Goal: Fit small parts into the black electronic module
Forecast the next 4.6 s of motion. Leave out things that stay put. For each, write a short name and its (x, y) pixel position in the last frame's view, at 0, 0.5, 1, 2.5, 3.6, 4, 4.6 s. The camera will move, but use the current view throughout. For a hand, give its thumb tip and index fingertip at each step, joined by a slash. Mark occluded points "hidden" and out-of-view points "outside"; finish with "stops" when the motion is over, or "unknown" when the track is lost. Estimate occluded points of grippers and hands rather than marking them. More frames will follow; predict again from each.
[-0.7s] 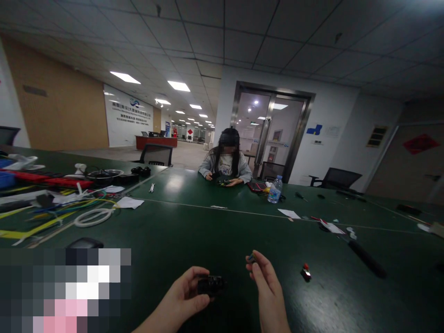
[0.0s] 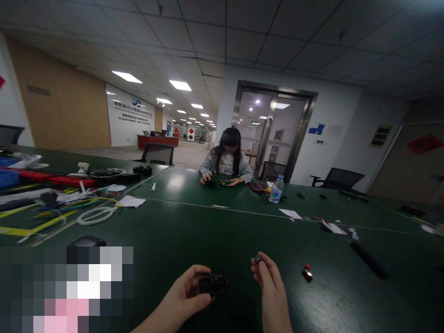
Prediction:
black electronic module: (212, 285) (213, 283) (212, 285) (210, 297) (209, 295) stops
small gray metallic part: (257, 259) (254, 259) (238, 266) (213, 297) (212, 295) stops
left hand: (210, 297)/(211, 274) (210, 297)/(211, 274) (210, 298)/(211, 274) (200, 311)/(208, 288) (202, 299)/(210, 287) (200, 306)/(210, 288) (200, 303)/(209, 284)
right hand: (261, 259)/(258, 254) (256, 261)/(255, 255) (238, 270)/(237, 260) (222, 314)/(214, 289) (221, 312)/(214, 290) (221, 314)/(213, 290) (219, 309)/(210, 292)

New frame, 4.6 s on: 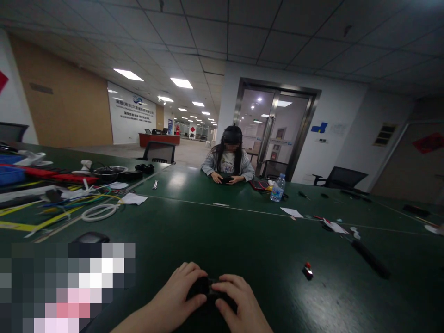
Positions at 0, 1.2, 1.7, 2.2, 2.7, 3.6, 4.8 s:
small gray metallic part: (212, 290) (213, 286) (213, 283) (212, 285) (212, 285) (215, 278) (251, 253)
left hand: (202, 298)/(211, 280) (200, 293)/(210, 274) stops
right hand: (220, 304)/(211, 287) (224, 297)/(219, 275) (221, 293)/(218, 272) (220, 294)/(216, 276) (217, 293)/(213, 277) (220, 284)/(216, 274) (254, 253)/(251, 245)

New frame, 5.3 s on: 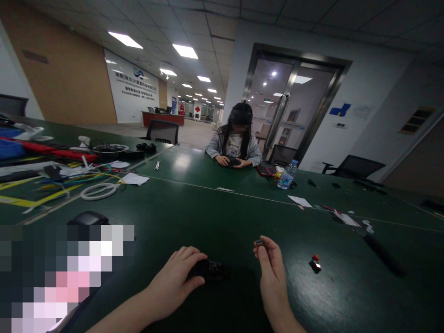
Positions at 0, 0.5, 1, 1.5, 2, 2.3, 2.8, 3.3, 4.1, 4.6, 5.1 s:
small gray metallic part: (259, 243) (258, 243) (260, 243) (257, 242) (258, 243) (258, 243) (256, 246) (254, 243) (253, 245) (228, 259) (215, 272)
right hand: (261, 246)/(260, 238) (260, 246)/(259, 238) (265, 245)/(261, 238) (258, 245)/(255, 240) (259, 246)/(256, 241) (262, 245)/(255, 240) (258, 246)/(253, 241) (255, 247)/(254, 239) (257, 247)/(252, 243) (230, 262)/(226, 256) (217, 280)/(211, 273)

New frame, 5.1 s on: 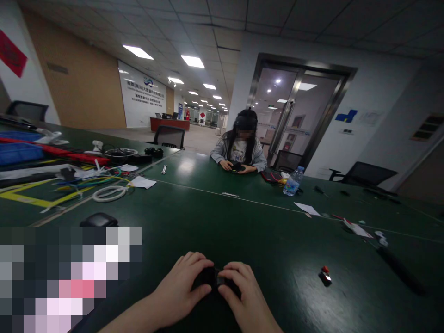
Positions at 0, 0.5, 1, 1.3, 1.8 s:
right hand: (222, 288)/(217, 280) (223, 295)/(216, 281) (224, 298)/(220, 270) (224, 298)/(220, 272) (223, 297)/(218, 278)

